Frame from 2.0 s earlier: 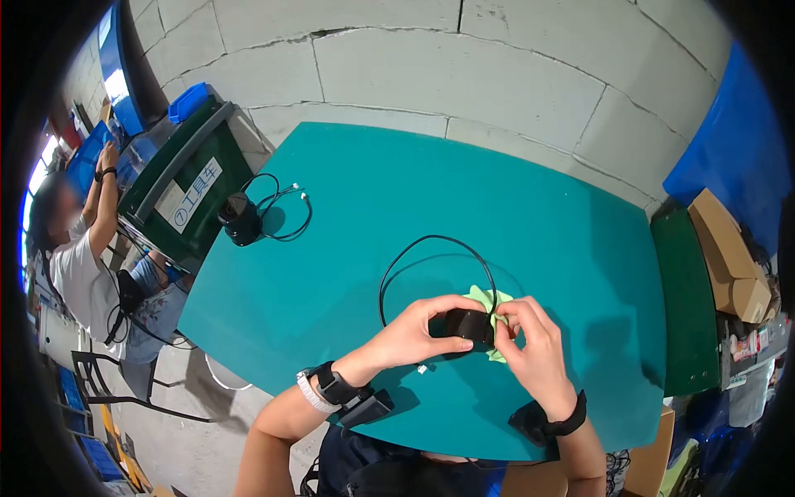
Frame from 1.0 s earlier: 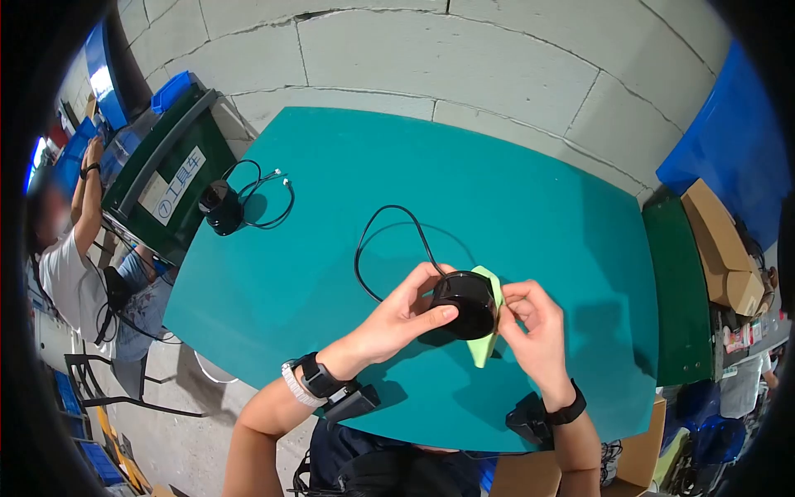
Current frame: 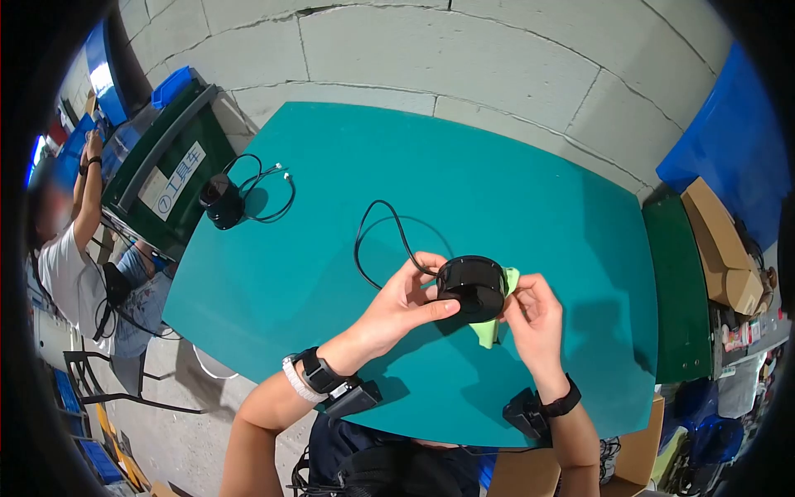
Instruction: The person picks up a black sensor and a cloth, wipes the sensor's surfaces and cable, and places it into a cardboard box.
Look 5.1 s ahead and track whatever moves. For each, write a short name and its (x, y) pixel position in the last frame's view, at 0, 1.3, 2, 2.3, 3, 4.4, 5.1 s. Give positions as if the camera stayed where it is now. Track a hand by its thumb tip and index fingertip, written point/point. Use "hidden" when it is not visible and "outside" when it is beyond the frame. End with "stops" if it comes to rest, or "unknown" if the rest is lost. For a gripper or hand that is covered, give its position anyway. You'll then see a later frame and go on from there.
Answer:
black cylindrical sensor with cable: (472, 290) (471, 290) (465, 276) (468, 278) (464, 310) (456, 303) (457, 310)
light green cloth: (496, 311) (498, 277) (497, 302) (500, 295) (491, 290) (487, 319) (474, 309)
left hand: (455, 304)/(449, 266) (453, 299)/(452, 268) (437, 268)/(451, 269) (444, 277)/(450, 262) (467, 333)/(478, 289) (465, 330)/(466, 288) (466, 329)/(460, 288)
right hand: (503, 297)/(506, 290) (512, 295)/(503, 275) (506, 302)/(509, 287) (512, 296)/(512, 282) (507, 302)/(502, 286) (501, 308)/(499, 293) (490, 302)/(479, 277)

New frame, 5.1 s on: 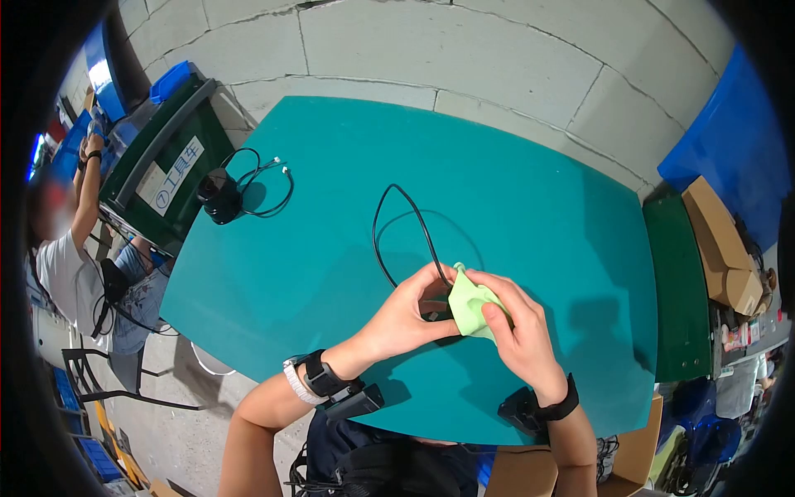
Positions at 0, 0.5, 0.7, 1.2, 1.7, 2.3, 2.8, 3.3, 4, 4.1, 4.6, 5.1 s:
black cylindrical sensor with cable: (457, 306) (470, 299) (473, 291) (468, 284) (467, 297) (466, 302) (464, 293) (458, 301) (467, 295) (469, 292) (476, 300) (463, 285)
light green cloth: (475, 306) (493, 308) (503, 299) (489, 296) (491, 309) (489, 304) (494, 311) (479, 297) (491, 310) (492, 307) (499, 307) (488, 316)
left hand: (466, 325)/(460, 284) (466, 324)/(463, 277) (457, 302)/(452, 270) (455, 290)/(447, 270) (460, 316)/(446, 274) (447, 314)/(447, 268) (458, 322)/(457, 272) (458, 324)/(461, 282) (460, 321)/(461, 275) (461, 313)/(455, 268) (463, 321)/(469, 278) (455, 292)/(456, 259)
right hand: (491, 298)/(480, 273) (512, 293)/(491, 270) (512, 295)/(498, 264) (485, 314)/(491, 259) (481, 323)/(492, 286) (484, 320)/(482, 287) (509, 300)/(494, 275) (500, 308)/(490, 281) (507, 302)/(504, 286) (504, 302)/(502, 288) (512, 295)/(510, 281) (497, 296)/(500, 277)

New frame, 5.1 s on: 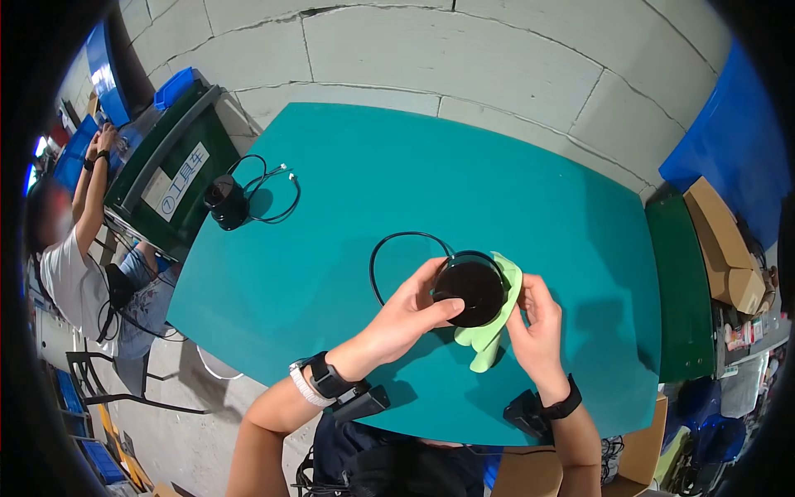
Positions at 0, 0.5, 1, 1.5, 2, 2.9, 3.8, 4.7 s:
black cylindrical sensor with cable: (470, 290) (478, 289) (483, 331) (477, 346) (473, 349) (476, 305) (484, 320) (464, 277)
light green cloth: (494, 319) (505, 306) (485, 308) (458, 312) (455, 314) (494, 309) (498, 313) (484, 294)
left hand: (462, 296)/(463, 264) (469, 301)/(470, 268) (479, 341)/(488, 297) (475, 343)/(483, 306) (476, 349)/(488, 314) (461, 289)/(481, 277) (487, 326)/(495, 299) (432, 267)/(454, 248)
right hand: (503, 299)/(506, 281) (510, 299)/(512, 273) (513, 308)/(488, 295) (484, 328)/(460, 319) (484, 329)/(462, 317) (493, 307)/(493, 267) (511, 288)/(492, 284) (473, 311)/(505, 255)

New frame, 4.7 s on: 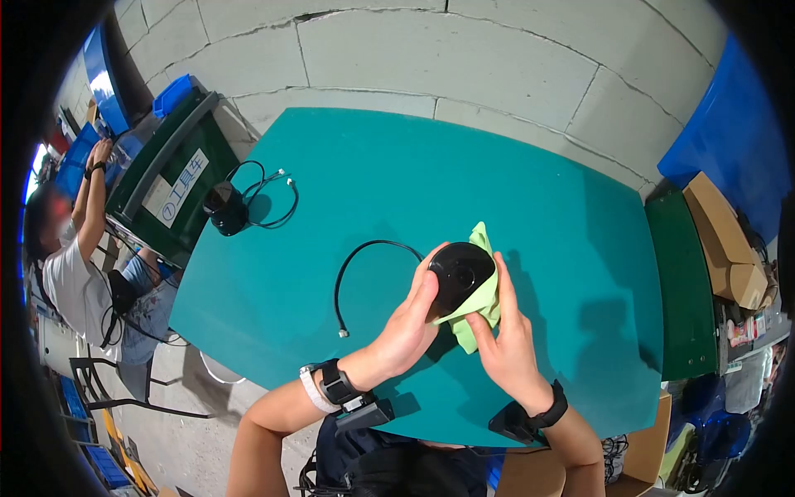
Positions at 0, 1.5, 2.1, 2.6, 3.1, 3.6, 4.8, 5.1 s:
black cylindrical sensor with cable: (460, 278) (378, 209) (368, 201) (416, 228) (395, 220) (289, 196) (425, 241) (455, 303)
light green cloth: (479, 296) (505, 315) (502, 321) (477, 329) (468, 343) (489, 319) (525, 271) (499, 289)
left hand: (427, 270)/(450, 250) (351, 218)/(383, 202) (335, 211)/(379, 193) (384, 226)/(440, 220) (359, 220)/(415, 209) (266, 207)/(292, 183) (414, 273)/(412, 218) (464, 336)/(472, 277)
right hand: (469, 313)/(500, 256) (513, 290)/(508, 294) (508, 292)/(506, 294) (484, 304)/(484, 306) (470, 325)/(472, 321) (495, 311)/(494, 304) (559, 269)/(540, 249) (516, 303)/(516, 278)

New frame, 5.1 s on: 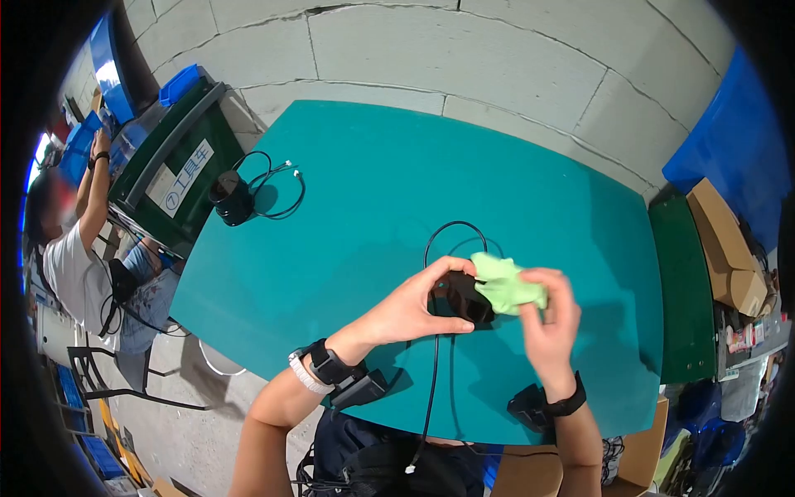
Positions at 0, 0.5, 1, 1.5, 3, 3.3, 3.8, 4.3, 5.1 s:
black cylindrical sensor with cable: (462, 298) (464, 304) (471, 287) (470, 284) (482, 295) stops
light green cloth: (506, 285) (467, 301) (519, 279) (554, 280) stops
left hand: (470, 331)/(479, 273) (473, 341)/(473, 247) (469, 329)/(472, 252) (471, 327)/(470, 245) (450, 288)/(471, 255) stops
right hand: (522, 300)/(523, 274) (485, 325)/(459, 306) (538, 286)/(530, 262) (503, 295)/(498, 262) (511, 305)/(506, 260) (514, 307)/(505, 262) (517, 304)/(509, 260) (515, 305)/(503, 263) (515, 304)/(497, 272)

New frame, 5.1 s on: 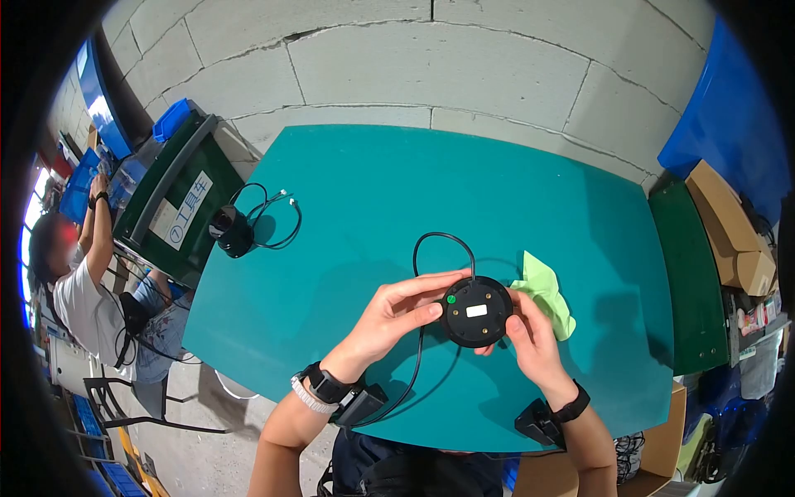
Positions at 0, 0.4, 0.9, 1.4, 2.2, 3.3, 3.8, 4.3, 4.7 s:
black cylindrical sensor with cable: (477, 312) (480, 312) (477, 301) (474, 300) (479, 308) (444, 356) (409, 299) (428, 346) (429, 361)
left hand: (443, 310)/(460, 275) (446, 313)/(461, 279) (451, 321)/(451, 282) (452, 319)/(447, 280) (455, 322)/(459, 273) (451, 333)/(470, 316) (395, 264)/(416, 262) (436, 322)/(464, 293) (456, 338)/(482, 328)
right hand: (508, 318)/(491, 286) (516, 313)/(498, 283) (497, 327)/(500, 277) (474, 342)/(494, 277) (473, 341)/(504, 275) (520, 303)/(524, 296) (511, 301)/(507, 296) (504, 306)/(497, 305) (481, 324)/(475, 322)

